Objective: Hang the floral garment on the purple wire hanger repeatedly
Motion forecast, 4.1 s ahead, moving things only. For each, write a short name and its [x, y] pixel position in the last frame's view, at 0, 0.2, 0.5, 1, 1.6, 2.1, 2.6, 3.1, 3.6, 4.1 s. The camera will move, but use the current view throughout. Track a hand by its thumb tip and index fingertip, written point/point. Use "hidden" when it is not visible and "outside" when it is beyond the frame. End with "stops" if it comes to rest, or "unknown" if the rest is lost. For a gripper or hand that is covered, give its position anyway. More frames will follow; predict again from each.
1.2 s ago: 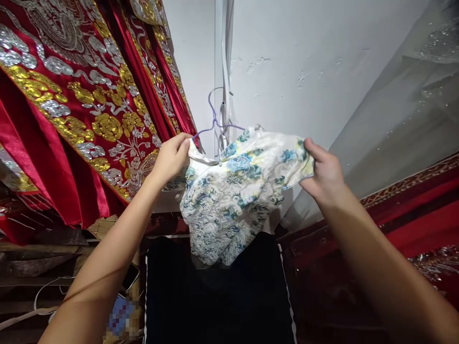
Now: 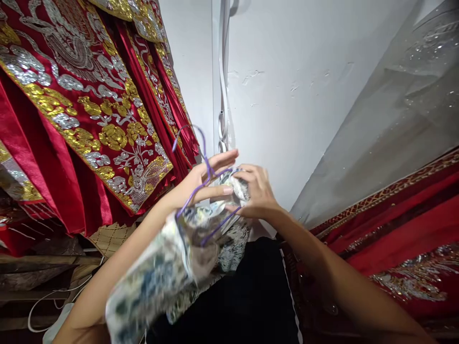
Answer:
floral garment: [186, 258] [224, 209] [226, 209] [223, 205] [222, 202] [228, 199] [231, 202] [227, 200] [233, 219] [236, 231]
purple wire hanger: [204, 205] [250, 154] [225, 159] [230, 163] stops
left hand: [229, 188]/[234, 158] [187, 178]/[199, 177] [199, 205]/[195, 201] [199, 221]/[198, 219] [224, 241]/[224, 230] [236, 241]/[239, 245] [239, 162]/[238, 164] [165, 190]/[176, 188] [205, 207]/[208, 208] unknown
right hand: [228, 204]/[235, 173] [251, 178]/[270, 151] [237, 184]/[246, 156] [221, 228]/[219, 242] [227, 241]/[225, 248] [245, 155]/[243, 164] [238, 174]/[234, 181] [233, 225]/[230, 235] [234, 231]/[235, 234] [236, 204]/[235, 202]

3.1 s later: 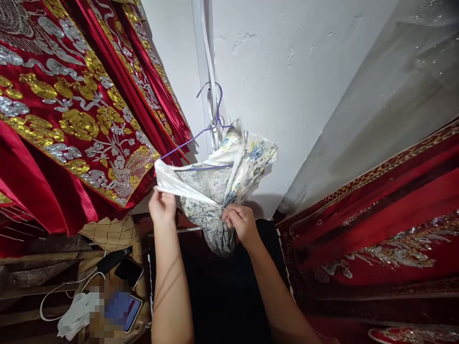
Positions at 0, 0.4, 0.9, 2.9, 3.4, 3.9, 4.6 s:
floral garment: [221, 186] [227, 205] [230, 217] [256, 187] [213, 268] [209, 184] [207, 191]
purple wire hanger: [213, 145] [213, 145] [213, 145] [237, 124] hidden [211, 121] [196, 138]
left hand: [156, 181]/[167, 179] [197, 195]/[201, 196] unknown
right hand: [228, 211]/[225, 221] [229, 217]/[230, 220] [230, 191]/[229, 188] [288, 118]/[279, 140] [227, 197]/[218, 157] [247, 134]/[249, 105] [242, 138]/[238, 113]

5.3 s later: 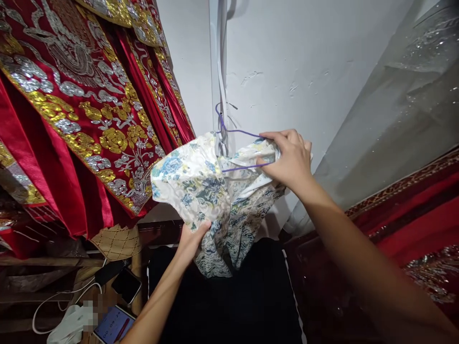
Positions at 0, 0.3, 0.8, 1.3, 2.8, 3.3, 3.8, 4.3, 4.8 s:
floral garment: [219, 201] [217, 207] [218, 207] [210, 205] [211, 197] [233, 214] [226, 246] [229, 234] [220, 216]
purple wire hanger: [229, 151] [225, 162] [216, 165] [216, 165] [216, 165] [216, 165] [216, 165] [216, 165] [228, 161]
left hand: [209, 221]/[201, 209] [210, 230]/[204, 218] [206, 233]/[199, 221] [197, 234]/[175, 225] [146, 167]/[153, 167] [200, 214]/[204, 218] [220, 216]/[227, 204] [215, 238]/[213, 241] [178, 198]/[180, 201]
right hand: [260, 158]/[260, 137] [261, 185]/[257, 160] [242, 209]/[239, 207] [223, 231]/[225, 243] [224, 214]/[225, 225] [233, 219]/[230, 232] [226, 232]/[222, 226] [231, 209]/[229, 207] [250, 180]/[240, 178]

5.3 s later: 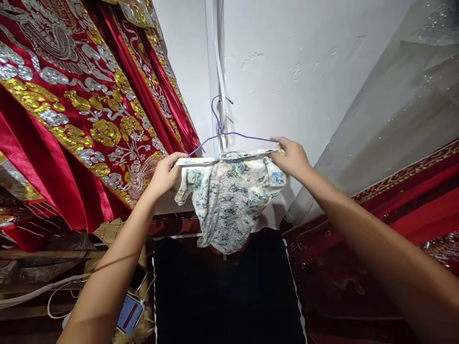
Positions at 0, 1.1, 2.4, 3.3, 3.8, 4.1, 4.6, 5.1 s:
floral garment: [229, 194] [228, 224] [221, 201] [219, 199] [224, 194] [230, 192] [231, 199] [225, 192]
purple wire hanger: [228, 148] [203, 173] [248, 143] [230, 153] stops
left hand: [181, 165]/[189, 160] [195, 132]/[199, 145] [157, 157]/[185, 154] [201, 222]/[197, 214] [226, 235]/[228, 231] [233, 239]/[236, 241] [236, 165]/[238, 161] unknown
right hand: [271, 155]/[271, 140] [206, 172]/[207, 181] [259, 165]/[263, 140] [217, 230]/[220, 243] [226, 227]/[227, 239] [237, 150]/[236, 161] [237, 164]/[236, 177] [237, 212]/[239, 226]

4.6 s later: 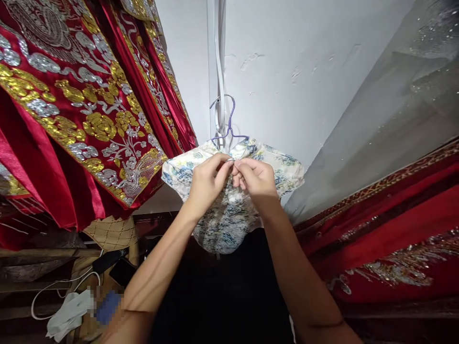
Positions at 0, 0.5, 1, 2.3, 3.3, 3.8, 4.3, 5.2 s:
floral garment: [228, 198] [222, 191] [229, 221] [229, 211] [222, 215] [247, 199] [231, 194] [184, 264]
purple wire hanger: [230, 150] [230, 150] [230, 150] [249, 149] [245, 156] [232, 151] [225, 151] [192, 206]
right hand: [235, 163]/[234, 176] [233, 211]/[234, 225] [243, 213]/[234, 223] [265, 182]/[263, 178] [255, 194]/[252, 180] [301, 168]/[303, 166] unknown

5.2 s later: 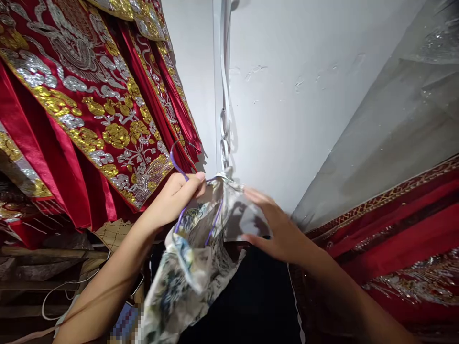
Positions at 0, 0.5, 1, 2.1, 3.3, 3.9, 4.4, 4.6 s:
floral garment: [190, 268] [207, 203] [227, 204] [215, 205] [227, 198] [224, 200] [212, 196] [221, 202]
purple wire hanger: [199, 210] [205, 145] [221, 160] stops
right hand: [245, 241]/[241, 200] [236, 154]/[241, 126] [255, 191]/[260, 166] [225, 227]/[224, 235] [225, 160]/[225, 169] [229, 163]/[230, 175] [227, 217]/[231, 232] [232, 228]/[236, 241]

